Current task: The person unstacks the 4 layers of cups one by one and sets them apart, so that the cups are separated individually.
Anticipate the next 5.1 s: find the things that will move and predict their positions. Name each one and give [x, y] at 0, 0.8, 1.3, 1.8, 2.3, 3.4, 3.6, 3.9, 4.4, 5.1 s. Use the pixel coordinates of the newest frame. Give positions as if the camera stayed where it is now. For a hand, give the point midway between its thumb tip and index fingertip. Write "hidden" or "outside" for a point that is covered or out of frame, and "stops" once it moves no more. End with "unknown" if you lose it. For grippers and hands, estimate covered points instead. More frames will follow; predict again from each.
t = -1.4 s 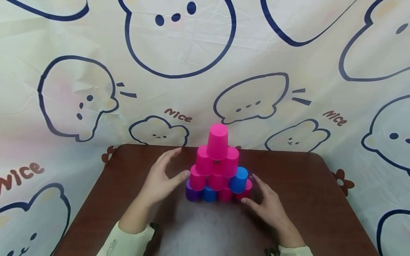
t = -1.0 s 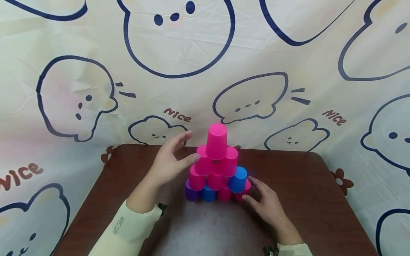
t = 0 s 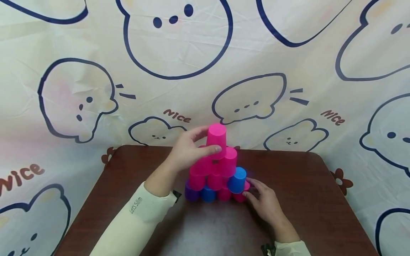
pink plastic cup: [217, 142] [199, 139] [175, 138] [160, 152] [153, 160] [146, 166] [142, 166] [138, 166] [134, 168] [130, 168]
left hand: [213, 137] [195, 134] [170, 134] [153, 147] [146, 156] [139, 162] [135, 162] [131, 163] [125, 164] [119, 165]

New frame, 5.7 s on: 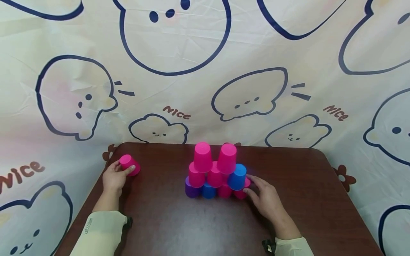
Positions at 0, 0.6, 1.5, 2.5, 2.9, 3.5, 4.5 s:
left hand: [121, 163] [119, 160] [141, 147] [179, 150] [186, 152] [192, 156] [197, 156]

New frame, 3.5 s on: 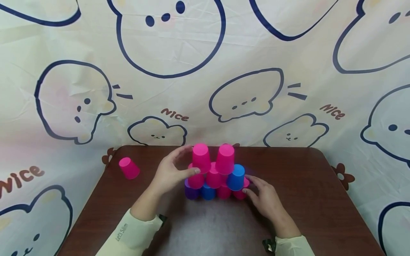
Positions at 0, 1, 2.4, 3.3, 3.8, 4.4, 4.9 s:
pink plastic cup: [201, 159] [202, 158] [191, 155] [179, 153] [174, 154] [170, 156] [167, 157]
left hand: [191, 157] [195, 158] [184, 154] [173, 152] [168, 153] [163, 155] [160, 156]

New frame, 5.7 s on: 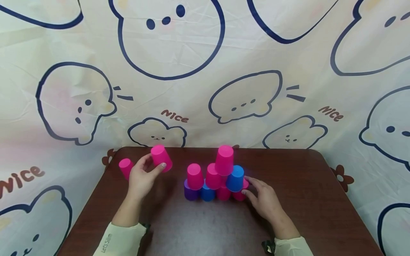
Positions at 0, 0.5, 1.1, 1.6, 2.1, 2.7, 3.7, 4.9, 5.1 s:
pink plastic cup: [161, 159] [159, 160] [156, 161] [152, 162] [150, 163] [147, 165] [144, 170] stops
left hand: [154, 158] [151, 159] [148, 161] [145, 161] [142, 162] [139, 165] [136, 170] [136, 158] [138, 156]

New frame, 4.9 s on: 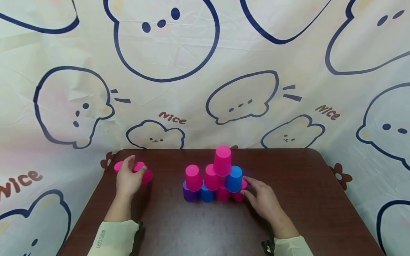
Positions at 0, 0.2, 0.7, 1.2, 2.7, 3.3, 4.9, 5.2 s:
left hand: [135, 161] [137, 158] [147, 154] [160, 154] [193, 153] [202, 154] [219, 158] [219, 157]

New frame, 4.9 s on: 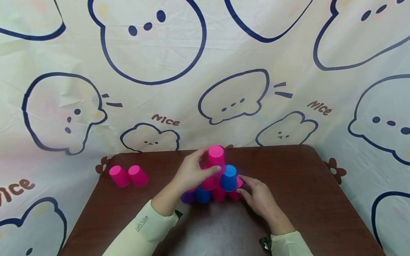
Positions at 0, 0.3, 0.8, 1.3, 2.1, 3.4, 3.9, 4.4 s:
pink plastic cup: [217, 161] [216, 161] [212, 159] [206, 157] [194, 154] [169, 156] [164, 160] [159, 169]
left hand: [213, 158] [213, 157] [209, 156] [202, 154] [189, 151] [164, 152] [158, 158] [154, 165]

